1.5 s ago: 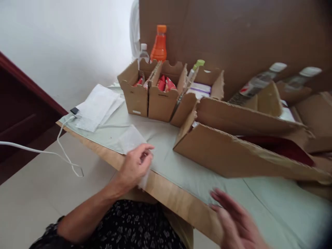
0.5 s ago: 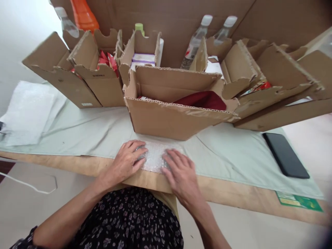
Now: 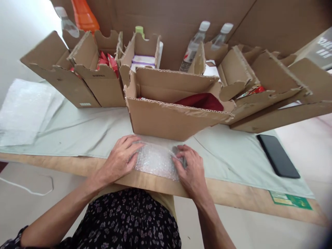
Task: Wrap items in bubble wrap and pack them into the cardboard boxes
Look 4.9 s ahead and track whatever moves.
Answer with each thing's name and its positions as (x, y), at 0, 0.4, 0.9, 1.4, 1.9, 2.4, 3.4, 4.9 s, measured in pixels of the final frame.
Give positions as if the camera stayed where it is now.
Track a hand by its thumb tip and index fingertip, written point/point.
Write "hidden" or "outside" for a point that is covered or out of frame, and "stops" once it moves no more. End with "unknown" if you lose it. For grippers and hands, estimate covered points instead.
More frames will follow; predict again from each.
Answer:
bubble wrap sheet: (157, 158) (177, 188) (160, 169) (155, 167) (156, 164) (152, 166) (150, 180) hidden
left hand: (135, 152)/(145, 145) (162, 153)/(168, 156) (142, 200)/(156, 192) (143, 187)/(153, 181) (142, 173)/(149, 162) (142, 185)/(149, 177) (147, 175)/(151, 169) (153, 154)/(161, 149)

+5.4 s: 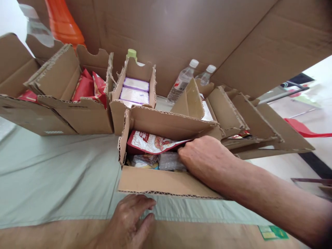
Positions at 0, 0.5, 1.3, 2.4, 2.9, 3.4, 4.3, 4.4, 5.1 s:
bubble wrap sheet: (171, 162) (162, 105) stops
cardboard box with dark red pouch: (169, 156) (169, 156) (144, 207) (201, 207) (198, 179) (182, 143) (177, 117) (181, 114) (181, 114)
cardboard box with white and purple packs: (134, 91) (134, 91) (134, 91) (134, 91) (134, 91) (134, 91) (134, 91) (134, 91) (127, 105)
left hand: (148, 211)/(158, 205) (128, 194)/(128, 181) (108, 238)/(94, 201) (146, 180)/(135, 145) (164, 192)/(158, 154) (153, 169)/(150, 146) (154, 179)/(157, 158) (154, 179)/(157, 162) (108, 143)/(109, 136)

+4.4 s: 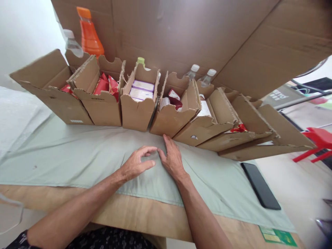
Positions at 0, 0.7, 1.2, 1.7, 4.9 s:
cardboard box with white and purple packs: (140, 99) (138, 98) (145, 143) (178, 186) (175, 135)
bubble wrap sheet: (16, 119) (16, 119) (16, 119) (16, 119) outside
left hand: (154, 163)/(158, 151) (118, 130)/(119, 126) (101, 123)/(104, 121) (108, 180)/(119, 163) (14, 139)/(7, 138)
right hand: (160, 148)/(161, 134) (146, 113)/(148, 94) (178, 184)/(172, 184) (188, 221)/(189, 200) unknown

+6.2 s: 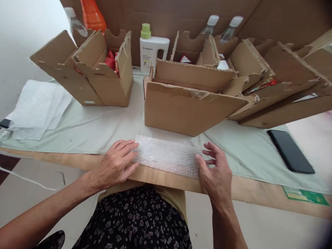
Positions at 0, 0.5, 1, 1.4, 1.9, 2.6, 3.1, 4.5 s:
bubble wrap sheet: (167, 156) (163, 154) (164, 155) (162, 160) (160, 168) (163, 164) (159, 166) (164, 161)
left hand: (136, 159)/(138, 157) (140, 153)/(145, 151) (141, 153)/(149, 139) (133, 152)/(139, 151) (127, 172)/(135, 176) (140, 173)/(154, 163) (129, 200)/(146, 171) (135, 154)/(129, 139)
right hand: (198, 152)/(203, 142) (185, 152)/(182, 153) (188, 157)/(183, 158) (190, 171)/(185, 165) (199, 196)/(196, 195) (184, 171)/(184, 159) (191, 193)/(181, 185) (193, 158)/(195, 152)

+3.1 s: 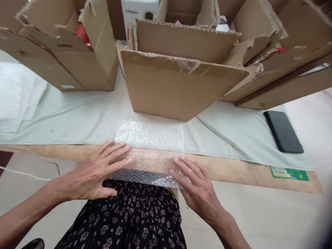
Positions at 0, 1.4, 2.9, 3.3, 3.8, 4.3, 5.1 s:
bubble wrap sheet: (148, 154) (153, 148) hidden (190, 49) (173, 64) (181, 62) (181, 62)
left hand: (118, 187)/(134, 159) (122, 143)/(116, 127) (90, 11)/(106, 10) (127, 44)/(134, 53) (133, 64)/(136, 70) (128, 33)/(128, 46) (141, 87)/(130, 67)
right hand: (180, 177)/(171, 170) (183, 143)/(186, 137) unknown

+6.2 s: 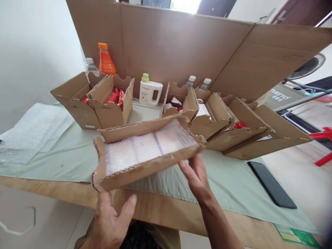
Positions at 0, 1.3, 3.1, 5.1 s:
cardboard box with white and purple packs: (148, 154) (150, 109) (153, 103) (153, 103)
cardboard box with red snack bags: (114, 102) (114, 102) (112, 101) (158, 170)
left hand: (130, 190)/(108, 165) (159, 150)/(156, 127) unknown
right hand: (179, 159)/(180, 140) (165, 137)/(158, 136) (122, 113)/(116, 103) (275, 135)/(266, 137)

